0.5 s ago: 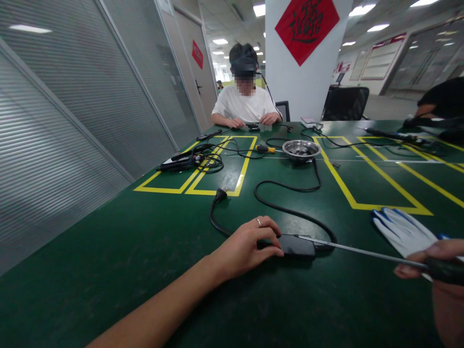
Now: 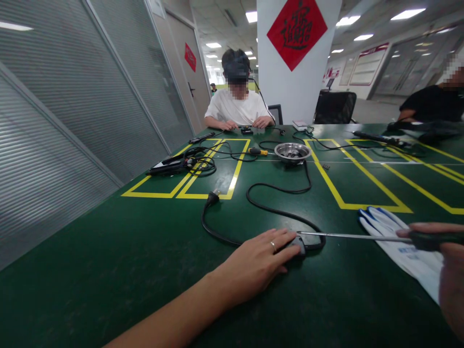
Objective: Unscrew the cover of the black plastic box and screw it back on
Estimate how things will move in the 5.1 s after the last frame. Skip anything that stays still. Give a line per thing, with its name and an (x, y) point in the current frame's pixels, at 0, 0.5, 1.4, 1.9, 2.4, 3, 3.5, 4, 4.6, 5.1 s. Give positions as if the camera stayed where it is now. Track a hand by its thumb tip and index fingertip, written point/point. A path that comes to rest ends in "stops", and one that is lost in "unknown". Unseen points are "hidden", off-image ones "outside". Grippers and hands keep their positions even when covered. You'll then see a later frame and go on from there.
green-handled screwdriver: hidden (408, 232) (357, 176) (362, 177) (364, 181) (361, 182) (359, 182) (359, 179) (357, 178) (345, 188)
left hand: (288, 271)/(305, 250) (288, 262)/(304, 250) (288, 261)/(304, 247) (288, 260)/(303, 244) (290, 260)/(304, 243) (281, 262)/(288, 238) stops

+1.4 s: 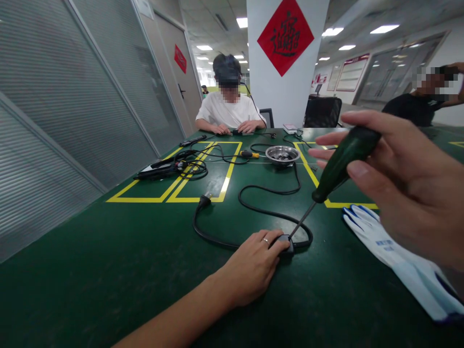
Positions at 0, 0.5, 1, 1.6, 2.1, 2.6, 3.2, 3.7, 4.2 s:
green-handled screwdriver: (330, 179) (333, 179) (334, 183) (332, 184) (332, 184) (331, 181) (330, 180) (320, 189) (309, 199)
black plastic box base: (284, 251) (285, 252) (285, 253) (277, 253) stops
left hand: (278, 260)/(292, 246) (278, 259)/(292, 242) (280, 259)/(292, 242) (271, 261)/(277, 237) stops
right hand: (348, 174)/(345, 121) (343, 181)/(354, 125) (346, 177)/(354, 128) (332, 187)/(349, 130) (339, 183)/(361, 125) (341, 184)/(361, 123) (329, 192)/(354, 120) unknown

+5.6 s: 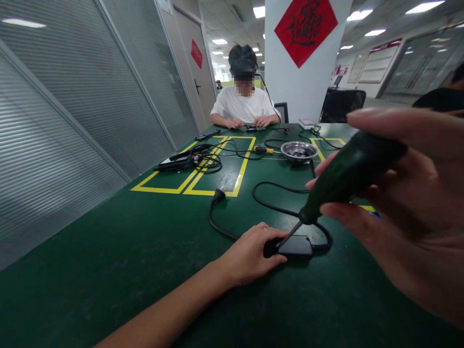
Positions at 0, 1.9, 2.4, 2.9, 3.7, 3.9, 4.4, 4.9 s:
green-handled screwdriver: (323, 193) hidden (362, 257) (388, 263) stops
black plastic box cover: (292, 245) (291, 243) (260, 218) (264, 221) (281, 232) (312, 229) (326, 229) (318, 217)
black plastic box base: (293, 255) (294, 255) (263, 227) (266, 230) (283, 245) (263, 229) (255, 233) (257, 231)
circuit board with black power cord: (292, 248) (291, 248) (260, 222) (264, 224) (277, 238) (262, 224) (253, 225) (252, 212)
left hand: (286, 261)/(293, 236) (288, 263)/(292, 235) (265, 230)/(267, 212) (260, 229)/(263, 216) (284, 248)/(283, 219) (269, 231)/(265, 208) (259, 232)/(257, 219) (256, 217)/(255, 205)

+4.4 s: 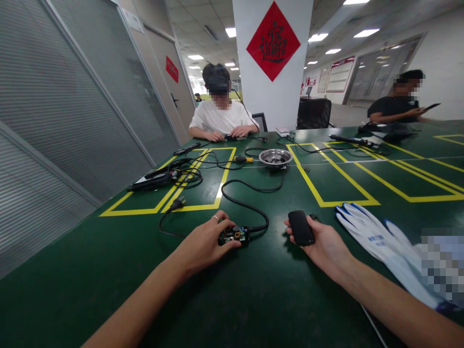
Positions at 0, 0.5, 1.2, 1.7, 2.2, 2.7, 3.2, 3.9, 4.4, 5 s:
black plastic box cover: (301, 228) (293, 218) (299, 221) (299, 221) (299, 221) (299, 221) (304, 226) (306, 217) (264, 249) (257, 260)
black plastic box base: (235, 243) (236, 241) (248, 245) (270, 272) (266, 272) (271, 269) (263, 265) (262, 266) (261, 268) (259, 271)
circuit board with black power cord: (233, 235) (230, 223) (226, 217) (263, 254) (266, 264) (272, 261) (263, 259) (262, 257) (252, 261) (257, 265)
left hand: (239, 241)/(237, 229) (234, 227)/(233, 215) (234, 224)/(228, 212) (266, 266)/(261, 247) (259, 281)/(269, 255) (267, 278)/(283, 252) (261, 273)/(282, 252) (264, 263)/(273, 244) (262, 261)/(267, 232) (263, 281)/(270, 245)
right hand: (309, 213)/(291, 216) (288, 224)/(289, 210) (259, 258)/(248, 252) (301, 260)/(289, 241) (299, 263)/(281, 254) (297, 260)/(283, 247) (309, 233)/(306, 217) (311, 229)/(314, 210) (292, 282)/(289, 248) (309, 257)/(303, 242)

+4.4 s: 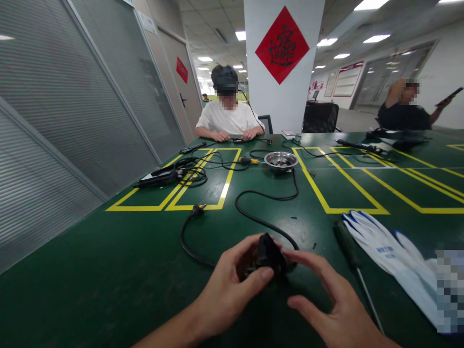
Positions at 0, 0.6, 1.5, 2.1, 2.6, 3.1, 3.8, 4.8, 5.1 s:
green-handled screwdriver: (355, 263) (355, 263) (362, 220) (355, 214) (363, 220) (359, 229) (356, 233) (355, 232) (370, 227)
black plastic box cover: (270, 254) (261, 265) (265, 265) (265, 265) (265, 269) (265, 263) stops
circuit board with black power cord: (257, 267) (261, 270) (265, 269) (265, 269) (266, 272) (265, 266) stops
small black screw: (294, 217) (294, 217) (294, 217) (287, 208) (281, 219) (271, 243) (268, 252) (273, 251) hidden
left hand: (268, 267)/(273, 237) (267, 287)/(275, 250) (273, 287)/(274, 249) (273, 285)/(274, 247) (273, 285)/(273, 263) (270, 274)/(273, 266) (266, 268)/(271, 266) (264, 268)/(279, 258) (269, 271)/(277, 262)
right hand: (297, 291)/(295, 255) (316, 266)/(310, 249) (372, 207)/(363, 210) (360, 219)/(369, 211) (380, 216)/(386, 212) (376, 221)/(376, 221) (372, 224)/(372, 222) (366, 224)/(364, 220) (390, 219)/(395, 218)

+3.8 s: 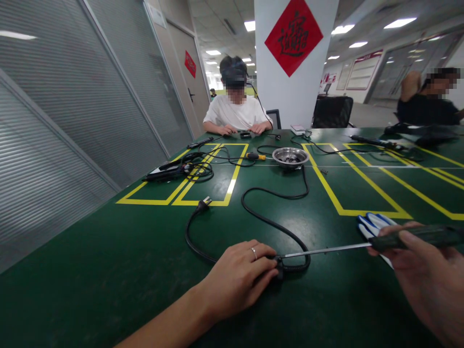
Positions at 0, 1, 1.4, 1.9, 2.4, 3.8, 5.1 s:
green-handled screwdriver: (384, 243) (384, 241) (403, 237) (399, 239) (396, 241) (370, 242) (370, 241)
small black screw: (326, 250) (326, 250) (326, 250) (305, 250) (285, 250) (274, 242) (276, 242)
left hand: (274, 273)/(280, 271) (273, 272)/(289, 262) (278, 276)/(286, 266) (269, 290)/(272, 268) (261, 247)/(270, 244) (254, 277)/(250, 279) (261, 270)/(253, 281)
right hand: (401, 232)/(400, 229) (394, 232)/(390, 227) (426, 228)/(432, 226) unknown

